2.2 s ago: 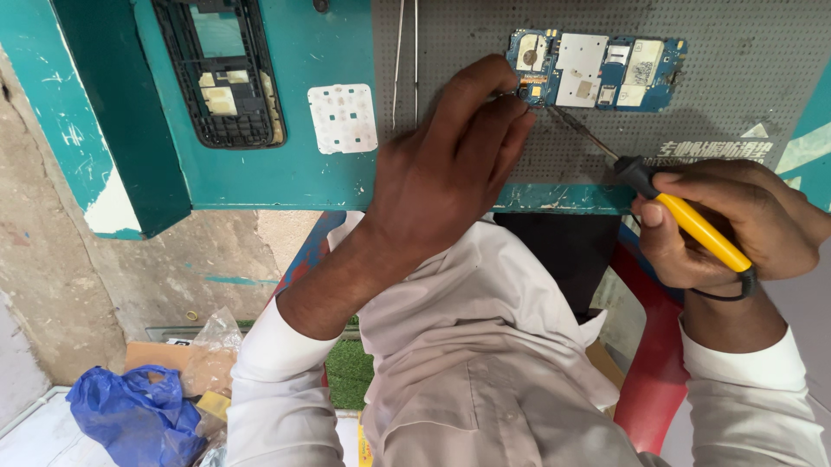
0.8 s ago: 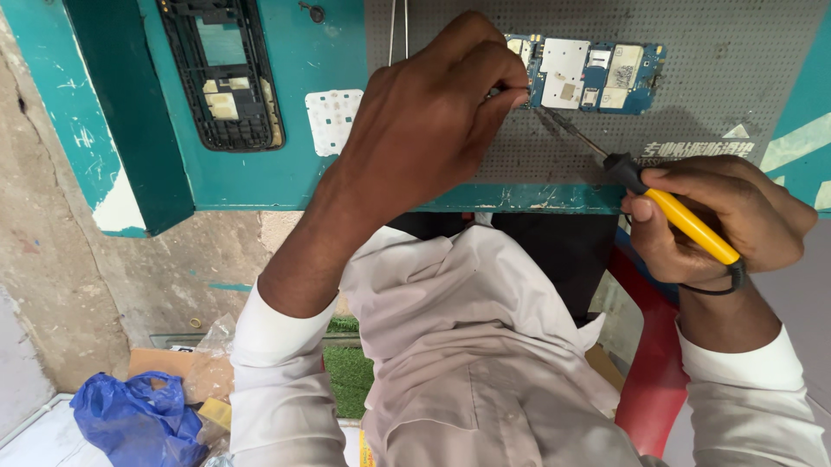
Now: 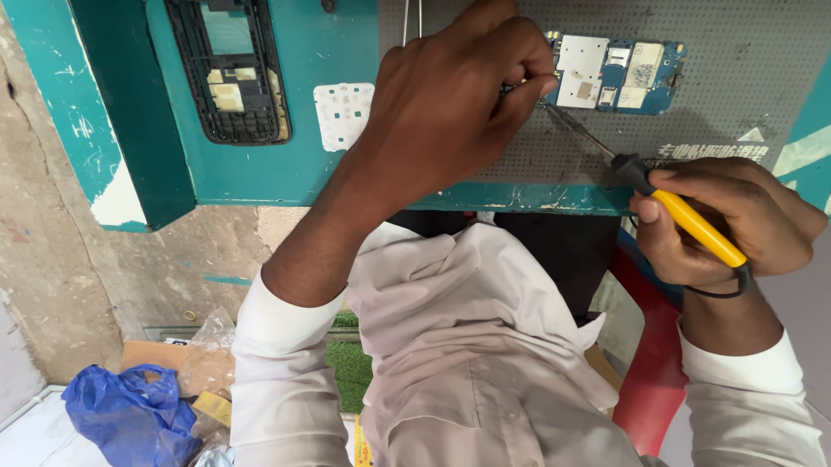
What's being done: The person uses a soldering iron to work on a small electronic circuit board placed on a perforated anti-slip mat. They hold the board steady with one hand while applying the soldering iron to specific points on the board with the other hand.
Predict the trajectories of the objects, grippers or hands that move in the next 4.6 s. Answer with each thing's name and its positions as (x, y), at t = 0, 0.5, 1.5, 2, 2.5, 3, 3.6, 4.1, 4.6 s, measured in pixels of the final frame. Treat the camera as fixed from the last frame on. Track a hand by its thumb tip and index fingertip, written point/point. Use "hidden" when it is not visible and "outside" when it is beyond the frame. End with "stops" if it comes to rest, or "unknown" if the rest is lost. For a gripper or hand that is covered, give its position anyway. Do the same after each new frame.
soldering iron with yellow and black handle: (638, 175) (635, 177) (639, 182) (642, 213) (671, 222) (707, 248) (672, 230) (657, 248) (660, 252)
blue phone circuit board: (599, 74) (595, 73) (599, 87) (612, 92) (619, 65) (608, 58) (607, 57) (607, 49) (609, 49)
left hand: (548, 82)/(531, 75) (548, 76)/(537, 71) (522, 64)/(553, 76) (538, 73)/(536, 69) (542, 114)/(558, 88) (576, 129)/(602, 76) (570, 119)/(554, 109) (564, 104)/(568, 93) (571, 110)/(584, 94)
right hand: (641, 189)/(668, 175) (636, 189)/(664, 172) (646, 192)/(674, 181) (655, 235)/(666, 232) (681, 239)/(693, 234) (722, 285)/(726, 251) (678, 257)/(704, 232) (668, 274)/(693, 254) (672, 282)/(698, 260)

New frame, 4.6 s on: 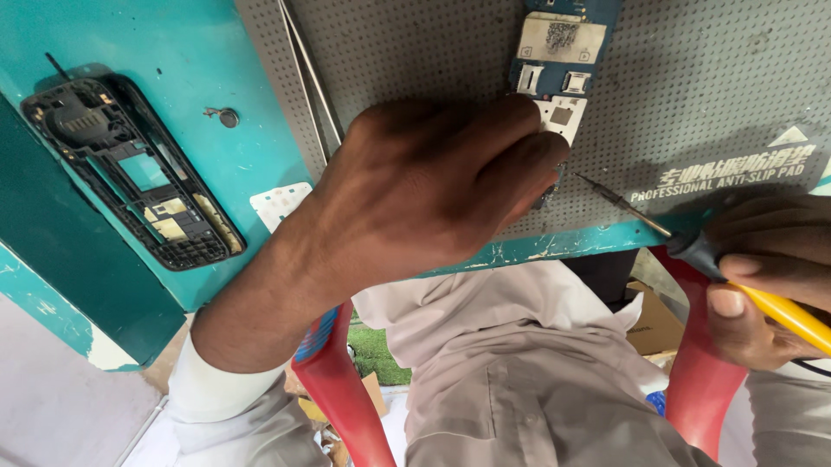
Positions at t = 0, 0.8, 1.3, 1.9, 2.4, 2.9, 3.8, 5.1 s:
soldering iron with yellow and black handle: (697, 256) (700, 254) (693, 252) (770, 240) (705, 205) (672, 182) (731, 202) (663, 260)
left hand: (527, 166)/(531, 159) (523, 174)/(521, 148) (524, 164)/(521, 149) (521, 170)/(524, 159) (545, 180)/(529, 162) (556, 189)/(535, 159) (544, 169)/(530, 152) (525, 157)/(514, 156)
right hand: (714, 290)/(746, 268) (726, 284)/(752, 258) (707, 284)/(738, 263) (683, 286)/(702, 253) (590, 249)/(616, 213) (573, 238)/(606, 218) (632, 337)/(641, 248) (664, 316)/(658, 290)

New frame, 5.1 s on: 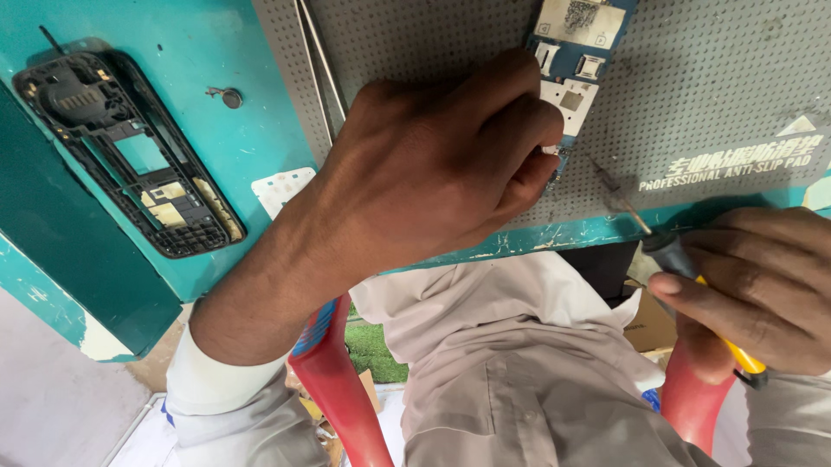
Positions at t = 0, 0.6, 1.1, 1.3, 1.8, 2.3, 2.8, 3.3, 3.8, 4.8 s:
soldering iron with yellow and black handle: (667, 254) (652, 251) (650, 249) (650, 250) (652, 253) (650, 251) (650, 250) (650, 251) (650, 250) (675, 262)
right hand: (667, 311)/(662, 284) (664, 324)/(647, 276) (667, 349)/(645, 272) (663, 346)/(648, 274) (670, 349)/(647, 277) (669, 348)/(645, 277) (665, 346)/(645, 275) (667, 351)/(645, 277) (669, 347)/(647, 276) (671, 309)/(674, 289)

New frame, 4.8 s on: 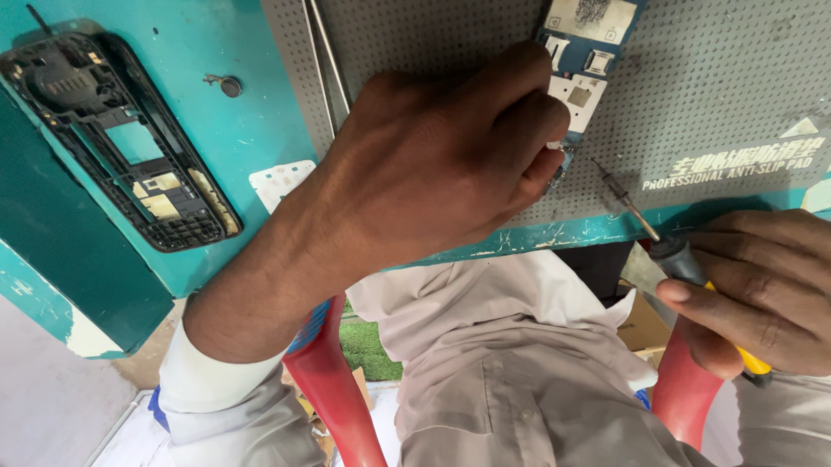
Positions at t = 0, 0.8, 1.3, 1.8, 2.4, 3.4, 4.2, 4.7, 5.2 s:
soldering iron with yellow and black handle: (675, 259) (682, 252) (677, 250) (672, 249) (682, 242) (710, 230) (713, 227) (717, 231) (709, 229)
left hand: (549, 142)/(527, 134) (556, 142)/(516, 149) (560, 150)/(527, 143) (560, 157)/(524, 147) (527, 146)/(537, 120) (486, 103)/(499, 77) (448, 104)/(458, 88) (470, 94)/(444, 100) (477, 88)/(455, 87)
right hand: (672, 306)/(675, 286) (671, 308)/(680, 280) (672, 307)/(674, 275) (678, 329)/(667, 279) (714, 353)/(678, 271) (728, 298)/(708, 260) (725, 295)/(711, 259) (733, 301)/(716, 264) (718, 291)/(713, 260)

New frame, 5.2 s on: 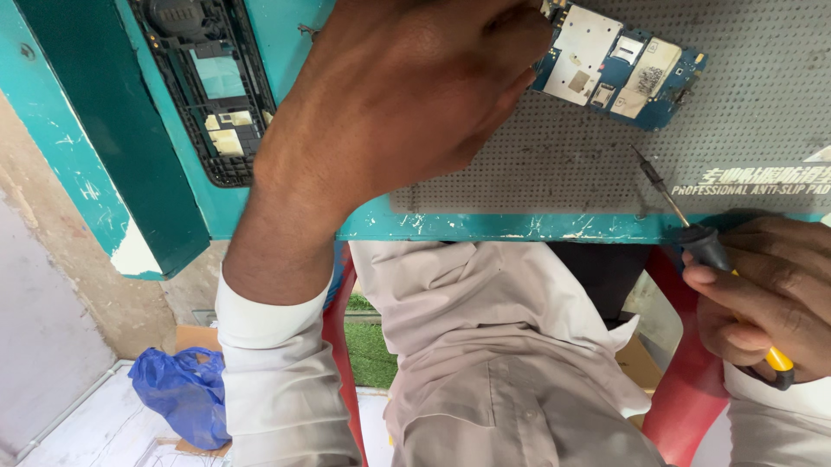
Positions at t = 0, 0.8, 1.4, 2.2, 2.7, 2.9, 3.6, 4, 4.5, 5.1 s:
soldering iron with yellow and black handle: (701, 245) (706, 243) (704, 245) (694, 253) (657, 218) (643, 210) (635, 204) stops
blue phone circuit board: (602, 62) (610, 61) (609, 61) (602, 54) (613, 42) (604, 45) stops
left hand: (517, 66)/(500, 60) (518, 61)/(496, 60) (514, 71)/(506, 49) (514, 85)/(494, 80) (508, 61)/(505, 62) (487, 66)/(497, 64) (482, 67)/(510, 48) (494, 70)/(515, 43) stops
right hand: (705, 306)/(703, 273) (716, 306)/(704, 270) (712, 296)/(702, 271) (709, 292)/(694, 277) (656, 251)/(669, 224) (645, 237)/(668, 216) (638, 225)/(651, 212) (643, 226)/(661, 213) (642, 222)/(659, 207) (644, 222)/(658, 206)

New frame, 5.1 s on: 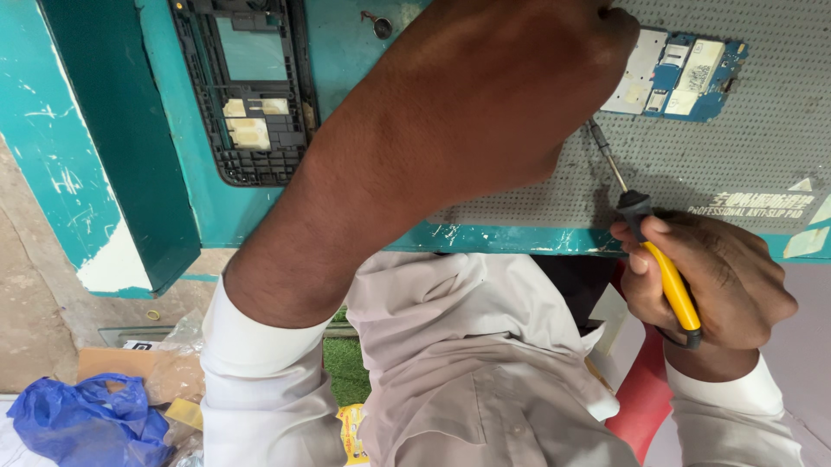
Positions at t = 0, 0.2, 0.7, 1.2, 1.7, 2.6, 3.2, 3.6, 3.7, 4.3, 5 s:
soldering iron with yellow and black handle: (636, 211) (636, 212) (639, 212) (638, 213) (637, 212) (639, 212) (639, 213) (639, 212) (639, 212) (647, 215) (677, 226)
left hand: (539, 77)/(571, 58) (536, 79)/(569, 60) (541, 79)/(569, 64) (542, 85)/(568, 69) (545, 83)/(565, 66) (541, 86)/(564, 70) (544, 87)/(559, 76) (543, 89)/(561, 77) (543, 91)/(563, 79) (544, 83)/(564, 71) (530, 65)/(541, 73)
right hand: (643, 232)/(654, 219) (643, 232)/(655, 218) (644, 233)/(656, 219) (645, 233)/(657, 219) (643, 232)/(654, 219) (649, 232)/(655, 218) (649, 234)/(657, 219) (649, 233)/(656, 218) (651, 232)/(656, 220) (652, 242)/(666, 224) (680, 261)/(697, 234)

